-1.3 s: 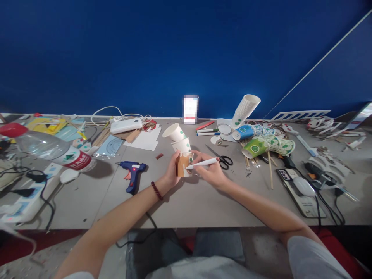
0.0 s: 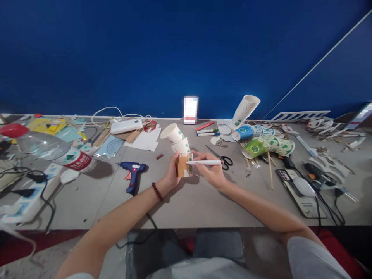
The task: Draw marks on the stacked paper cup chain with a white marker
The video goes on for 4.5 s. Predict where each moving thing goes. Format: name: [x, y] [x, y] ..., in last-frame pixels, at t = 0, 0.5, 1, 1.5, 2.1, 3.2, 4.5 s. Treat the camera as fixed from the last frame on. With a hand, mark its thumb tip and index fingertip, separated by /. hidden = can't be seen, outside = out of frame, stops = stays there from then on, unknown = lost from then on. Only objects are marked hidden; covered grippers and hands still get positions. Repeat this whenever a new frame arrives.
right hand: [195, 163]/[196, 165] [192, 167]/[191, 168] [193, 172]/[191, 174] [193, 172]/[192, 174] [192, 170]/[192, 172] [193, 169]/[192, 171] [193, 168]/[192, 168]

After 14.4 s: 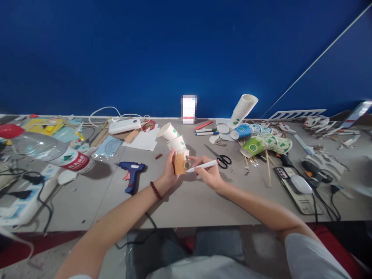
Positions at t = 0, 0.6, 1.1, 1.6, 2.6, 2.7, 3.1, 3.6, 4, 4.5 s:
white marker: [202, 167] [202, 167] [203, 167] [202, 167] [209, 160] [207, 159] [205, 159] [205, 160] [204, 163] [205, 158]
right hand: [193, 169]/[195, 171] [192, 168]/[195, 172] [193, 168]/[195, 172] [191, 169]/[195, 172] [200, 157]/[200, 159] [199, 157]/[199, 158] [195, 158]/[195, 158] [194, 159]/[195, 161] [193, 162]/[195, 164] [194, 158]/[195, 158]

